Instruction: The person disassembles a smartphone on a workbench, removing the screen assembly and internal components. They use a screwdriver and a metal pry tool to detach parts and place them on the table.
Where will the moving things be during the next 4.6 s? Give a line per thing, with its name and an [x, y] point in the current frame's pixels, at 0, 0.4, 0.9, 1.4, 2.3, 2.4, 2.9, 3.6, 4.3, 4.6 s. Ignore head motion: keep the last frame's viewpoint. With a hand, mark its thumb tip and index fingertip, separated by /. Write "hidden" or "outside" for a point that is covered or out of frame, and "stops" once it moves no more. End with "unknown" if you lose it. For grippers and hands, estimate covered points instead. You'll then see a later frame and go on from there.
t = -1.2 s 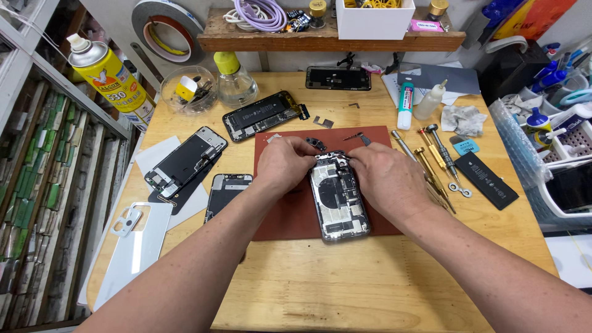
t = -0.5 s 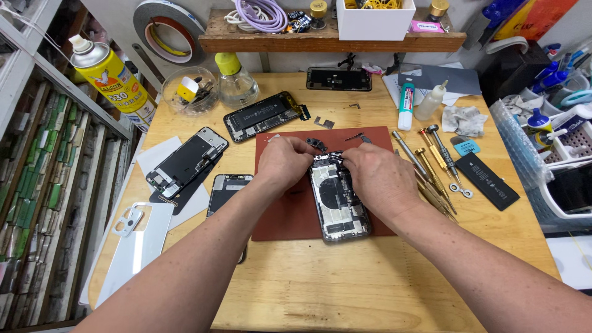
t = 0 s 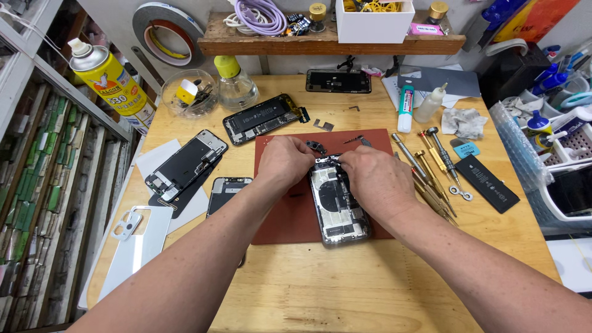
small dark phone component: [338, 161] [338, 160] [362, 156] stops
right hand: [345, 165]/[345, 165] [345, 165]/[344, 164] [368, 162]/[370, 155] [368, 184]/[367, 175] [353, 199]/[343, 183] [353, 199]/[343, 184] [354, 197]/[349, 178] [357, 187]/[347, 174] [353, 180]/[347, 170] [356, 181]/[346, 169]

